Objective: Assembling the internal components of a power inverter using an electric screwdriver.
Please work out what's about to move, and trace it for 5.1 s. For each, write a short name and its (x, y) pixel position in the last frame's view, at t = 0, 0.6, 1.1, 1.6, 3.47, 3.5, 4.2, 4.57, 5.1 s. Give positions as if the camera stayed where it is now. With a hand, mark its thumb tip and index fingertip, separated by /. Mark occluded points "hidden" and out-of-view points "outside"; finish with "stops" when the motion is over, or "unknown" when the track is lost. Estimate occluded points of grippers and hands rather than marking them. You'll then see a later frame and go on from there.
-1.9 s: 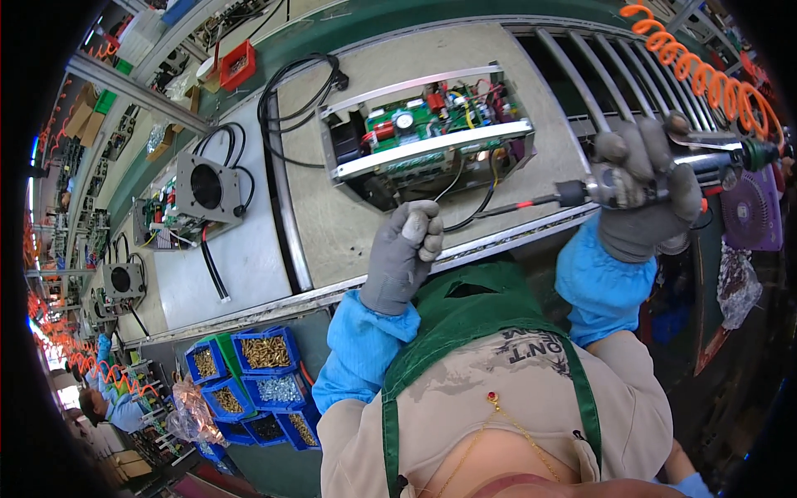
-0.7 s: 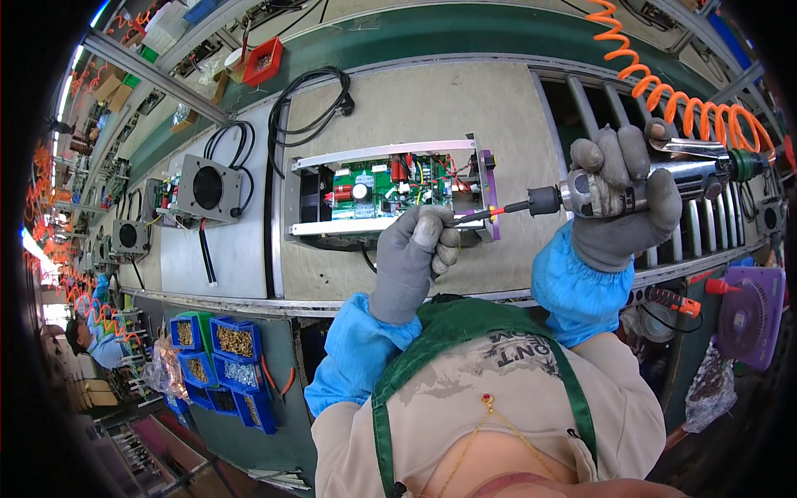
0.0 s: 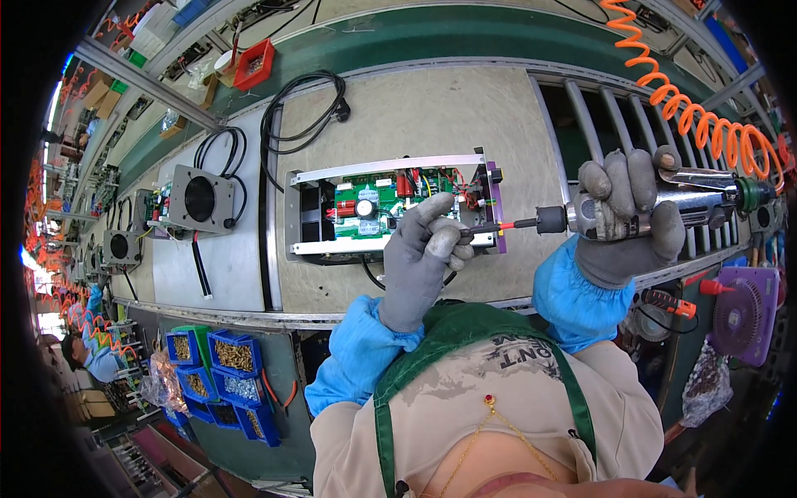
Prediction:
silver power screwdriver with orange coiled hose: (654, 209) (670, 213) (677, 220) (679, 218) (617, 130) (616, 127) (603, 97) (617, 103) (617, 96)
short yellow ground wire: (427, 186) (427, 186) (420, 199) (412, 185) (469, 166) (467, 161) (455, 171) (455, 171) (468, 174)
left hand: (445, 226)/(446, 201) (408, 210)/(434, 199) (410, 196)/(424, 183) (407, 189)/(417, 175) (474, 172)/(477, 159) (474, 172)/(478, 159) (472, 154)/(478, 144) (487, 157)/(493, 150) (490, 176)/(506, 154)
right hand: (670, 218)/(672, 151) (701, 217)/(700, 167) (706, 224)/(706, 173) (705, 223)/(705, 170) (547, 124)/(552, 77) (545, 121)/(553, 75) (521, 98)/(542, 46) (558, 100)/(561, 48) (563, 87)/(569, 42)

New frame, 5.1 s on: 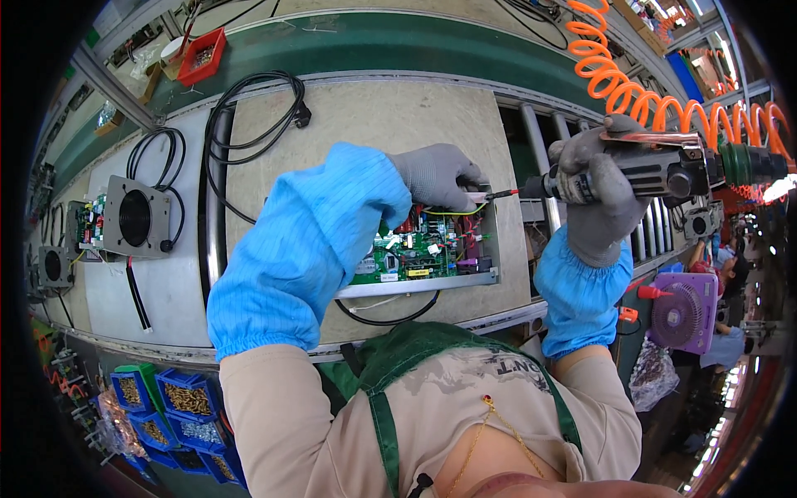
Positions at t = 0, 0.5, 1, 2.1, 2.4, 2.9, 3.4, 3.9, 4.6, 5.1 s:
silver power screwdriver with orange coiled hose: (635, 176) (634, 159) (635, 162) (630, 153) (619, 141) (626, 155) (637, 169) (615, 141) (606, 146) (642, 194)
short yellow ground wire: (456, 212) (479, 192) (477, 193) (478, 192) (479, 195) (479, 194) (480, 194) (479, 194) (453, 194) (453, 194)
left hand: (470, 210)/(480, 185) (467, 204)/(480, 183) (467, 205)/(480, 183) (469, 206)/(483, 183) (468, 206)/(484, 183) (470, 204)/(483, 185) (470, 204)/(481, 183) (471, 203)/(481, 185) (354, 204)/(356, 151) (291, 325)/(285, 319)
right hand: (590, 156)/(603, 114) (601, 144)/(613, 108) (601, 145)/(608, 110) (612, 144)/(608, 103) (586, 135)/(588, 93) (585, 149)/(592, 99) (620, 158)/(621, 118) (570, 135)/(581, 100) (591, 134)/(580, 95) (691, 177)/(663, 150)

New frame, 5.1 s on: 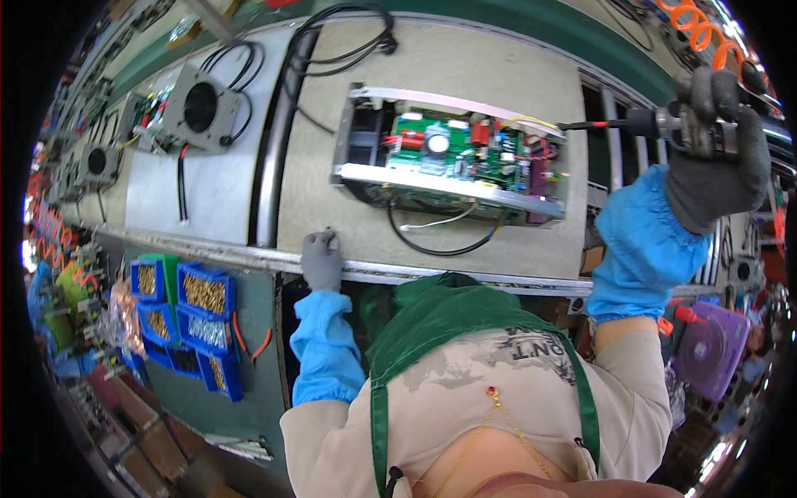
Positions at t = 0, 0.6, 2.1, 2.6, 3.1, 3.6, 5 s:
silver power screwdriver with orange coiled hose: (710, 132) (723, 250) (718, 266) (676, 204) (538, 189) (550, 186) (664, 194)
black power cord with white and yellow leads: (442, 253) (442, 253) (422, 249) (429, 259) (437, 262) (475, 260) (503, 222)
left hand: (334, 239)/(329, 232) (500, 218)/(515, 231) (510, 237)/(505, 226) (523, 220)/(508, 216) (524, 215)/(508, 213) (475, 271)/(481, 250) (582, 157)/(579, 158)
right hand: (750, 124)/(724, 92) (747, 272)/(761, 205) (736, 280)/(749, 228) (641, 233)/(629, 182) (569, 230)/(547, 197) (578, 233)/(556, 197) (638, 225)/(638, 180)

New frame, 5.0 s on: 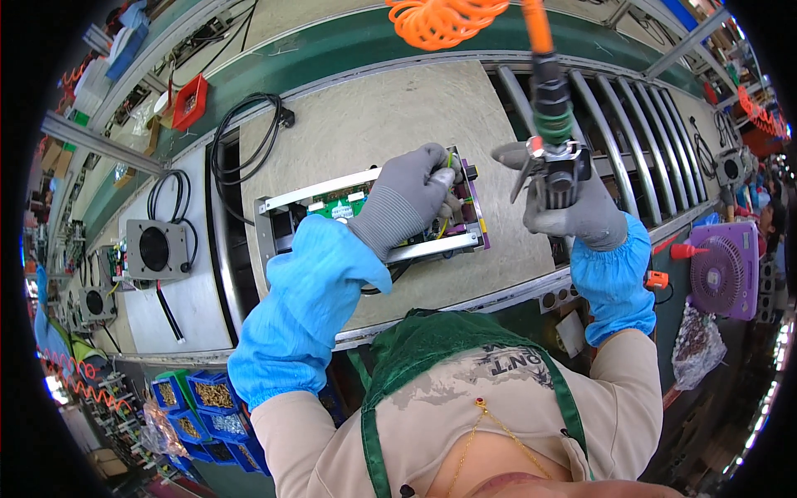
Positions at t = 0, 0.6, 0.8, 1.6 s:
silver power screwdriver with orange coiled hose: (557, 168) (683, 255) (674, 258) (627, 277)
black power cord with white and yellow leads: (396, 274) (399, 274) (399, 275) (409, 285)
left hand: (449, 175)/(451, 175) (456, 231)/(474, 213) (456, 226)/(471, 210) (468, 244)/(485, 199)
right hand: (534, 221)/(521, 168) (668, 272)/(688, 181) (649, 284)/(676, 192) (567, 298)/(602, 221)

